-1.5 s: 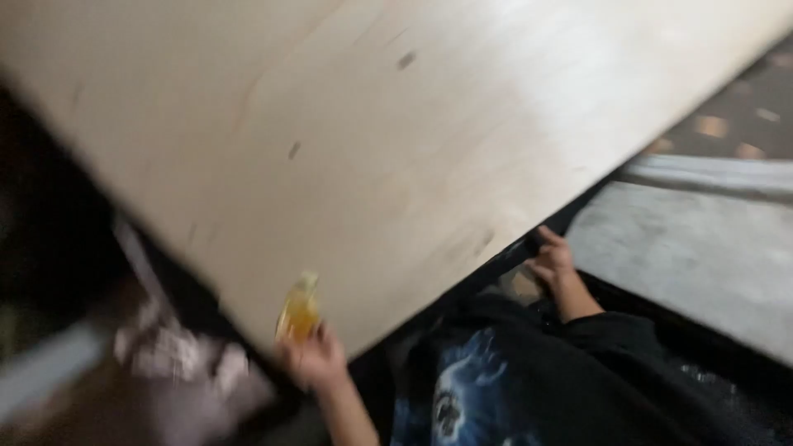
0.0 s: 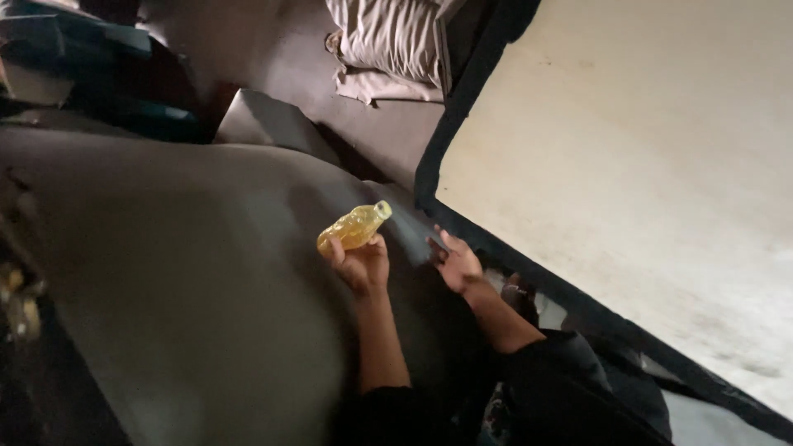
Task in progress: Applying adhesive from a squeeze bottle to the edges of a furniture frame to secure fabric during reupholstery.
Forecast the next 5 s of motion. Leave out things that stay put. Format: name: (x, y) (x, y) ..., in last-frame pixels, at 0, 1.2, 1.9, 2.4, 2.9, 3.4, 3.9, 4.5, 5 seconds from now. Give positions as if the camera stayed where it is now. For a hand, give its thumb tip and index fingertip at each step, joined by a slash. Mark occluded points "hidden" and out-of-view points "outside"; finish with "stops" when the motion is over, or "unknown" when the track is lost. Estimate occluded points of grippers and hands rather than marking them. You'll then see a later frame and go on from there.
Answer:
clear plastic bottle of yellow adhesive: (353, 229) (361, 221) (361, 216) (352, 224) (482, 195) (699, 227) (724, 245) (692, 229) (692, 229)
left hand: (330, 237)/(340, 230) (348, 223)/(354, 218) (343, 219)/(354, 211) (339, 229)/(352, 220) (468, 174)/(490, 174) (664, 176)/(688, 205) (635, 308)/(628, 304) outside (165, 220)/(141, 204)
right hand: (441, 234)/(438, 229) (422, 194)/(418, 205) (427, 191)/(444, 188) (428, 216)/(415, 184) (553, 238)/(574, 190) (678, 256)/(733, 190) (688, 257)/(751, 195) (668, 222)/(738, 190) (499, 256)/(509, 230)

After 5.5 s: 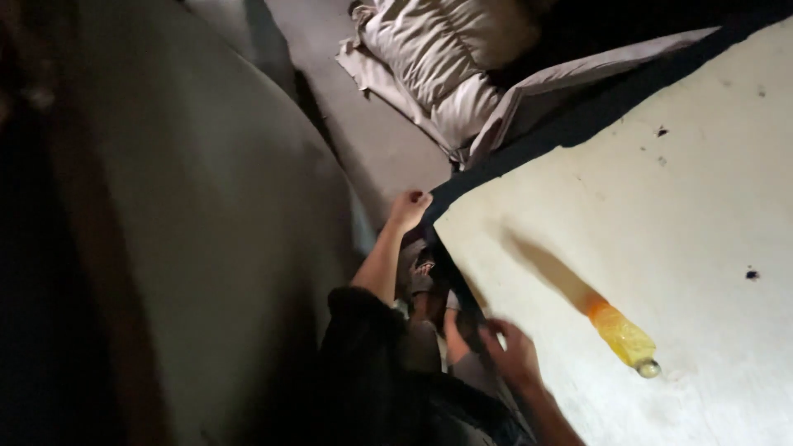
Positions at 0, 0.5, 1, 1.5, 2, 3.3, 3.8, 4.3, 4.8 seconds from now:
left hand: (431, 191)/(422, 190) (429, 197)/(427, 199) (431, 215)/(422, 205) (450, 211)/(448, 210) (462, 231)/(456, 230) (435, 188)/(438, 193) (441, 200)/(440, 204) (438, 203)/(429, 207) (452, 213)/(435, 204)
right hand: (484, 329)/(490, 317) (503, 359)/(506, 348) (489, 342)/(492, 329) (481, 276)/(494, 265) (436, 203)/(449, 192) (442, 201)/(459, 202) (445, 199)/(460, 201) (449, 202)/(459, 205) (466, 278)/(472, 286)

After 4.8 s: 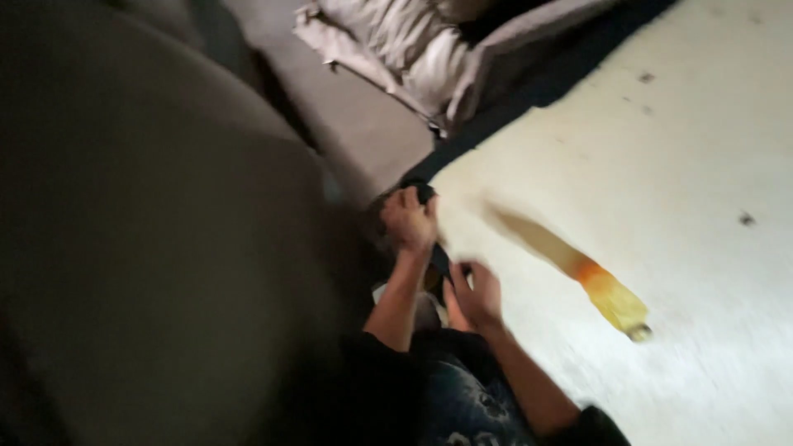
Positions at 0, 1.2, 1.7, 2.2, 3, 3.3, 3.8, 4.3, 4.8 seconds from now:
clear plastic bottle of yellow adhesive: (613, 301) (498, 226) (444, 211) (424, 213) (407, 208) (401, 214) (399, 213) (396, 210) (403, 209)
left hand: (433, 197)/(415, 189) (392, 199)/(393, 190) (394, 196)/(397, 189) (399, 194)/(401, 188) (394, 197)/(398, 190) (396, 199)/(400, 190) (390, 198)/(401, 189) (379, 197)/(403, 190) (421, 213)/(402, 197)
right hand: (455, 263)/(463, 268) (498, 247)/(514, 217) (455, 237)/(477, 208) (441, 231)/(463, 204) (434, 222)/(442, 195) (430, 226)/(437, 200) (426, 228)/(435, 201) (420, 225)/(433, 199) (421, 223)/(437, 198)

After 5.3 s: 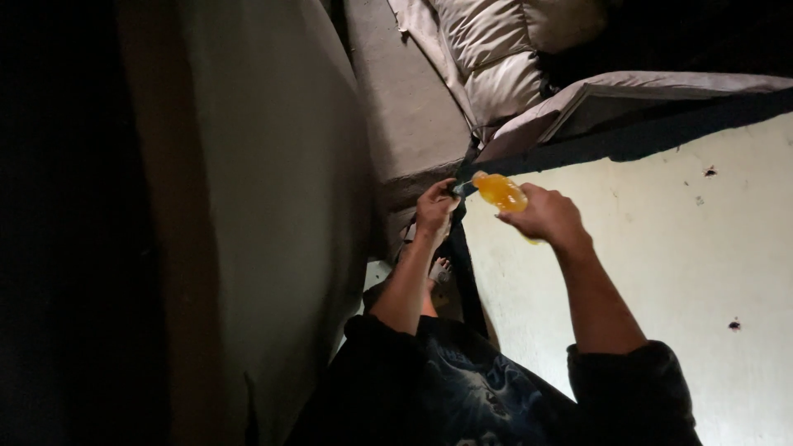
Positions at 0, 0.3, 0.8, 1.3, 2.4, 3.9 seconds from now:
clear plastic bottle of yellow adhesive: (502, 193) (491, 194) (484, 201) (587, 242) (581, 308) (578, 328)
left hand: (461, 196)/(455, 179) (460, 199)/(454, 181) (460, 200)/(458, 179) (465, 198)/(471, 182) (517, 215)/(495, 186) (505, 150)/(478, 149)
right hand: (497, 217)/(518, 196) (489, 216)/(506, 198) (487, 220)/(502, 203) (562, 252)/(586, 246) (569, 307)/(577, 312) (560, 325)/(570, 333)

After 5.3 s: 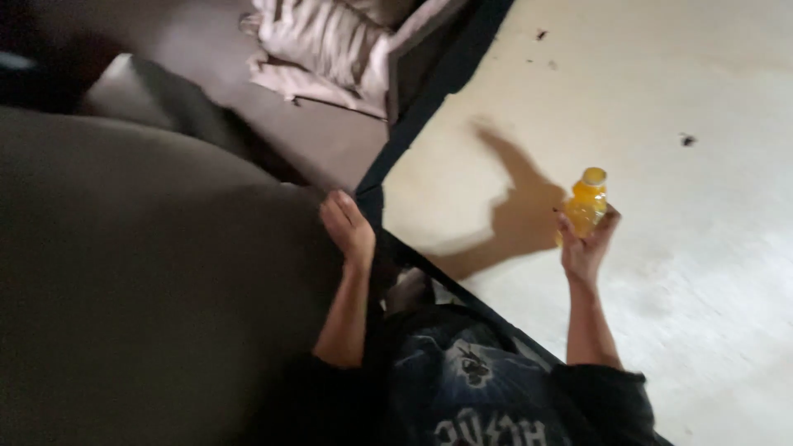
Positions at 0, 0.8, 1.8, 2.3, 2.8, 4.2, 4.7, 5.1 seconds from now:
clear plastic bottle of yellow adhesive: (585, 208) (568, 241) outside outside outside outside outside outside
left hand: (342, 198)/(340, 194) (599, 273)/(561, 221) outside outside outside outside outside outside
right hand: (555, 215)/(596, 205) (525, 281)/(577, 225) unknown

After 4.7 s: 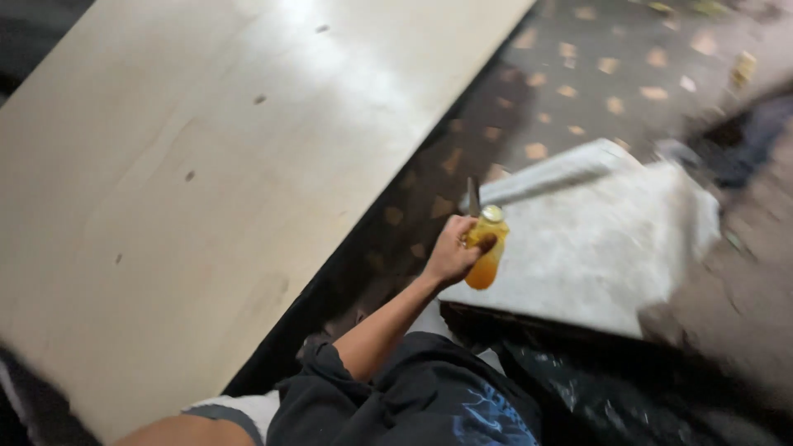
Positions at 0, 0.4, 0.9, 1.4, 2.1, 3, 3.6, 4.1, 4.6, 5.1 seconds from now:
clear plastic bottle of yellow adhesive: (486, 249) (321, 235) (246, 263) (193, 230) (174, 348) outside outside outside outside outside
large brass-handled scissors: (473, 206) (273, 211) (176, 234) (203, 206) (165, 210) hidden hidden hidden hidden hidden
left hand: (492, 244)/(484, 226) (321, 226)/(312, 229) (233, 249)/(241, 256) (184, 226)/(190, 229) (182, 346)/(171, 340) outside outside outside outside (210, 427)/outside

